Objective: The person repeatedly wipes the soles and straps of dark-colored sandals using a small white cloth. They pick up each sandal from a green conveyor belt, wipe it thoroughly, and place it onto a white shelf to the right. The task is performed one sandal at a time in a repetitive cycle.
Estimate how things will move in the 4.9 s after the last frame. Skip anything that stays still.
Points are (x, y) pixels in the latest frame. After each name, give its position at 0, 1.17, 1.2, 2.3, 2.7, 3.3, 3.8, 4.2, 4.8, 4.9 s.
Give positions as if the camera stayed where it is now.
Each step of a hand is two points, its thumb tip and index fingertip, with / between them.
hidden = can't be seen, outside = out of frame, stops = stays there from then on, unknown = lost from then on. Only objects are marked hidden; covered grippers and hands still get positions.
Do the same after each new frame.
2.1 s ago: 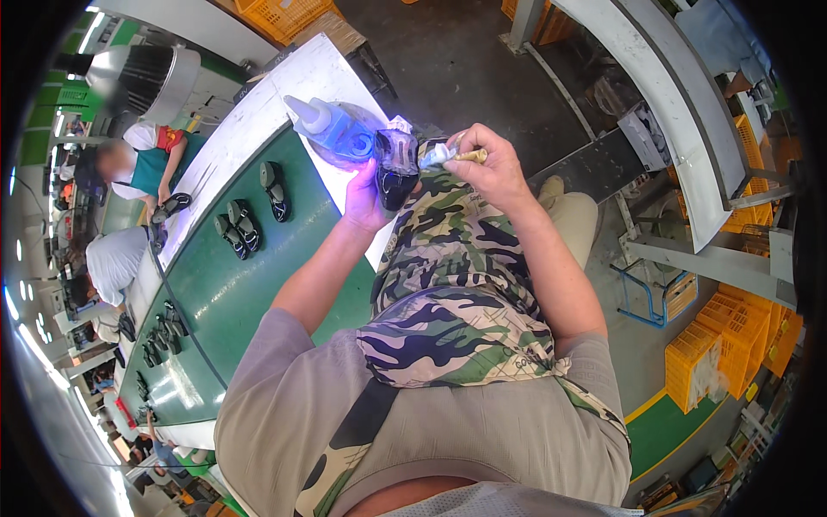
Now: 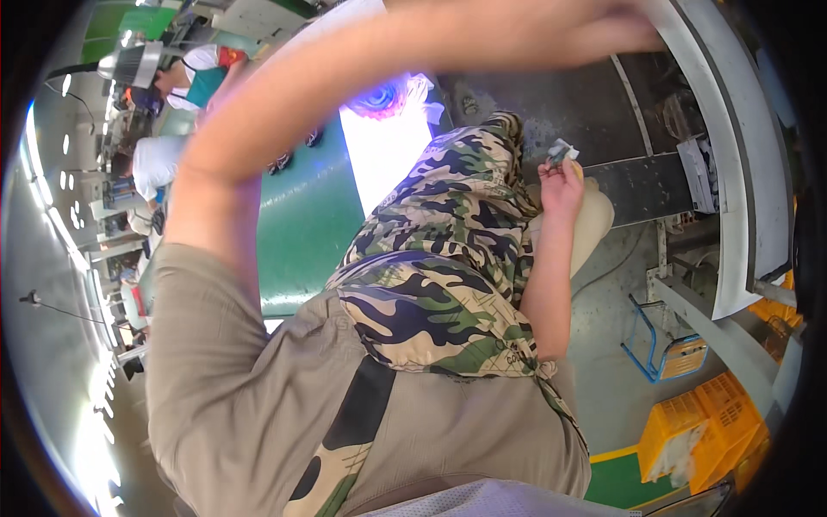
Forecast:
small brush wrapped with white cloth: (562, 155) (588, 170) (588, 170) (587, 167) (586, 165) (582, 168) (583, 169) (583, 165) (579, 166) (547, 137)
glossy black sandal: (248, 144) (248, 144) (248, 144) (248, 144) (248, 144) (248, 144) (248, 144) (248, 144) (302, 117) (301, 118)
left hand: (589, 40)/(595, 11) (408, 184)/(403, 174) (406, 181)/(402, 171) (387, 158)/(387, 140) (406, 230)/(411, 206) (422, 181)/(421, 156) (434, 175)/(421, 145) (401, 149)/(397, 141) (344, 110)/(326, 114) (342, 114)/(326, 116)
right hand: (562, 159)/(563, 155) (594, 172)/(595, 170) (594, 172)/(595, 170) (593, 172)/(594, 167) (592, 170)/(594, 167) (590, 172)/(593, 169) (587, 173)/(592, 170) (589, 169)/(594, 166) (580, 166)/(585, 164) (549, 138)/(556, 139)

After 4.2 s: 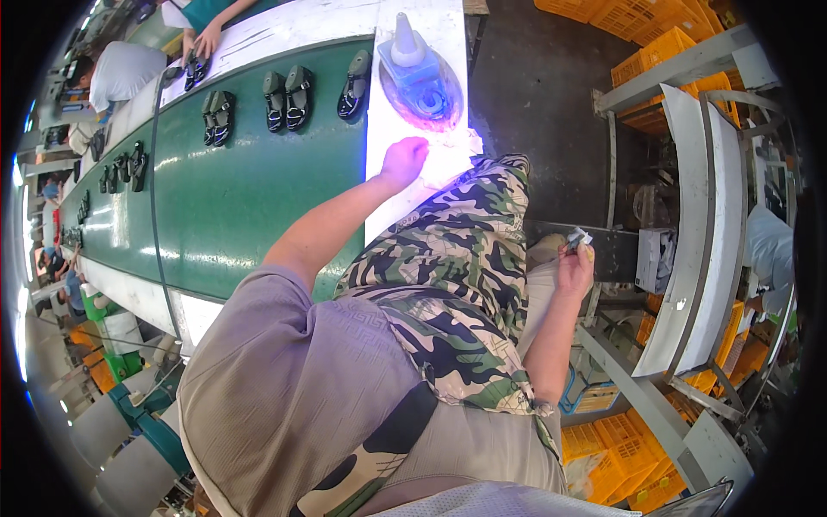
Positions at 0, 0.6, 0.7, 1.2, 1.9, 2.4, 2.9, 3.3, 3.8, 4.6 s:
small brush wrapped with white cloth: (578, 239) (576, 240) (567, 208) (466, 112) (450, 103) (470, 114) (508, 101) (514, 111) (528, 101) (547, 112)
glossy black sandal: (354, 85) (367, 79) (365, 80) (306, 175) (290, 194) (288, 158) (421, 181) (473, 184) (480, 139) (495, 148)
left hand: (426, 152)/(423, 141) (377, 82)/(355, 75) (374, 85)/(354, 78) (304, 192)/(323, 184) (315, 205)/(297, 200) (325, 163)/(332, 145) (431, 134)/(438, 104) (450, 127)/(466, 103) (453, 143)/(468, 109) (463, 152)/(496, 137)
right hand: (582, 245)/(586, 244) (578, 241)/(581, 240) (568, 210)/(572, 213) (468, 111)/(474, 109) (452, 106)/(453, 104) (478, 113)/(486, 114) (506, 106)/(519, 103) (511, 116)/(525, 115) (525, 108)/(544, 106) (541, 121)/(562, 125)

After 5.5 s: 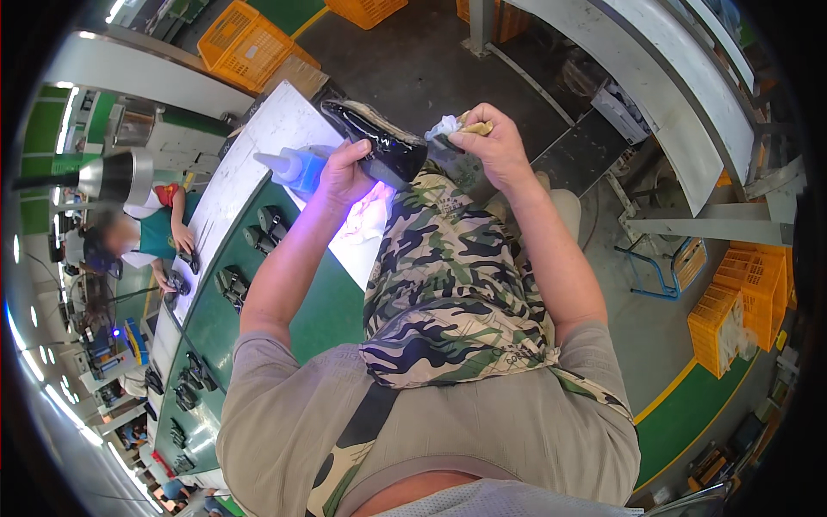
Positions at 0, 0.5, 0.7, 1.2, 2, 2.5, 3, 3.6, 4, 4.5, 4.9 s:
small brush wrapped with white cloth: (452, 128) (504, 125) (511, 145) (512, 157) (533, 158) (539, 141) (508, 141) (327, 169) (323, 168) (329, 165) (331, 152)
glossy black sandal: (377, 141) (423, 78) (472, 5) outside stops
glossy black sandal: (273, 224) (273, 224) (273, 224) (273, 224) (273, 224) (291, 218) (249, 276) (249, 258) (291, 259) (325, 218) (324, 245)
left hand: (367, 143)/(381, 123) (433, 100)/(415, 67) (484, 22)/outside outside (297, 251)/(291, 233) (303, 213)/(301, 205) (269, 281)/(263, 282) (293, 243)/(273, 229) (313, 229)/(291, 208) (343, 230)/(336, 203) (346, 262)/(360, 224)
right hand: (452, 139)/(466, 132) (506, 132)/(512, 128) (512, 144)/(515, 145) (510, 160)/(514, 160) (541, 156)/(536, 156) (546, 137)/(544, 137) (512, 137)/(512, 136) (333, 170)/(336, 161) (324, 174)/(330, 165) (328, 171)/(336, 156) (336, 157)/(348, 144)

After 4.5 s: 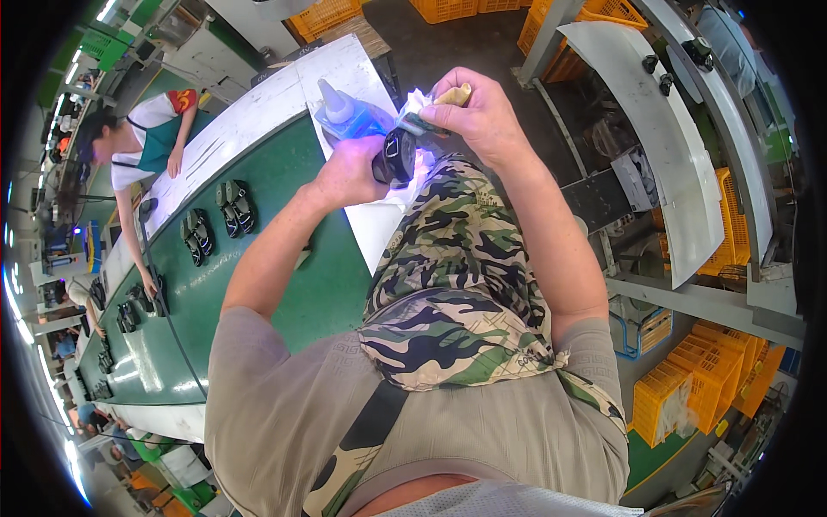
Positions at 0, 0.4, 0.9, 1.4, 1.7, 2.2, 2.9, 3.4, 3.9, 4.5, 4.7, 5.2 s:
small brush wrapped with white cloth: (426, 109) (433, 98) (436, 138) (473, 156) (502, 143) (537, 143) (533, 179) (545, 179) (549, 177) (547, 157) (529, 150) (482, 139)
glossy black sandal: (397, 158) (404, 176) (405, 166) (422, 153) (430, 139) (479, 105) hidden hidden hidden hidden hidden hidden
glossy black sandal: (302, 256) (302, 256) (302, 256) (302, 256) (302, 256) (302, 256) (302, 256) (302, 256) (302, 256) (315, 204) stops
left hand: (389, 182)/(392, 155) (394, 210)/(415, 181) (395, 175)/(420, 155) (416, 148)/(427, 136) (414, 135)/(431, 120) (478, 131)/(474, 101) unknown
right hand: (424, 113)/(436, 104) (436, 105)/(453, 98) (438, 144)/(452, 137) (475, 165)/(490, 158) (501, 152)/(513, 150) (533, 150)/(540, 148) (536, 179)/(538, 184) (551, 182)/(549, 187) (557, 176)/(551, 177) (557, 157)/(550, 156) (540, 148)/(534, 151) (487, 139)/(493, 139)

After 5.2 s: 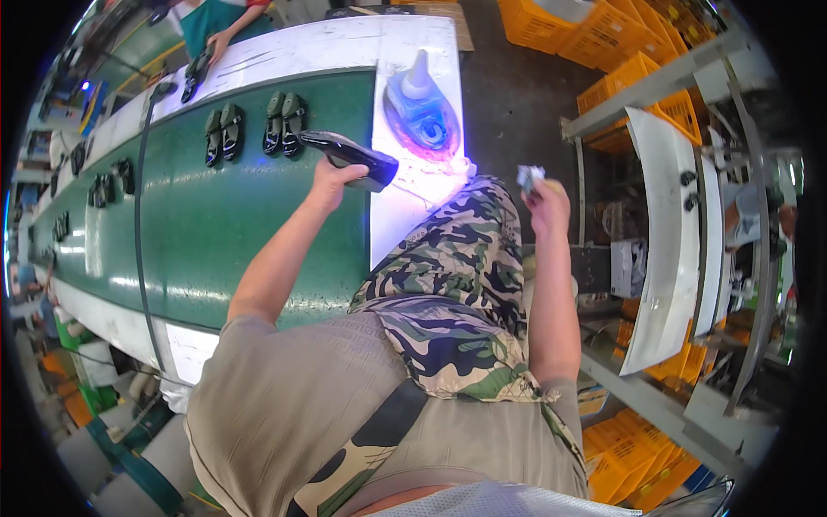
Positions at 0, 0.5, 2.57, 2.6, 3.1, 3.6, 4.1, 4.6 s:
small brush wrapped with white cloth: (531, 178) (507, 149) (548, 193) (550, 193) (578, 213) (558, 235) (548, 236) (555, 241)
glossy black sandal: (351, 159) (497, 201) (545, 187) (549, 188) (613, 202) hidden hidden hidden
left hand: (367, 170)/(360, 150) (458, 179)/(473, 153) (488, 152)/(501, 139) (492, 153)/(504, 139) (547, 194)/(553, 144) unknown
right hand: (536, 181)/(540, 183) (505, 151)/(516, 151) (547, 199)/(555, 201) (549, 200)/(556, 202) (578, 215)/(582, 217) (560, 236)/(559, 241) (554, 239)/(554, 242) (562, 243)/(557, 243)

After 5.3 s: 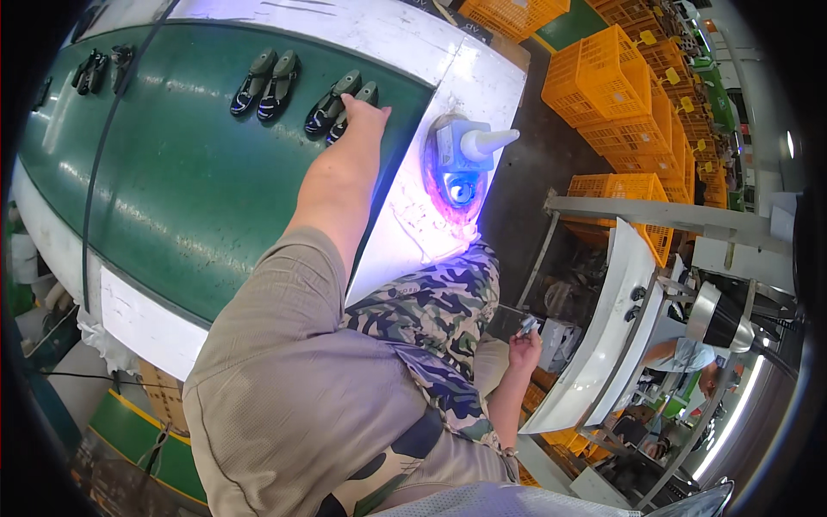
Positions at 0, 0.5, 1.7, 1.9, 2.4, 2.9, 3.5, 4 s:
small brush wrapped with white cloth: (529, 326) (539, 302) (534, 256) (552, 276) (571, 280) (536, 289) (518, 316) (538, 309)
glossy black sandal: (355, 112) (344, 124) (517, 322) (529, 314) (521, 317) (529, 324) (532, 299) (548, 297)
left hand: (342, 93)/(356, 105) (339, 124)/(341, 117) (488, 267)/(517, 254) (488, 269)/(522, 255) (460, 298)/(484, 272) (480, 301)/(498, 278) (499, 274)/(508, 258) (516, 274)/(527, 250)
right hand: (537, 329)/(533, 328) (547, 304)/(544, 303) (534, 262)/(540, 259) (551, 280)/(557, 277) (569, 285)/(578, 289) (533, 294)/(545, 300) (517, 320)/(528, 326) (533, 312)/(538, 317)

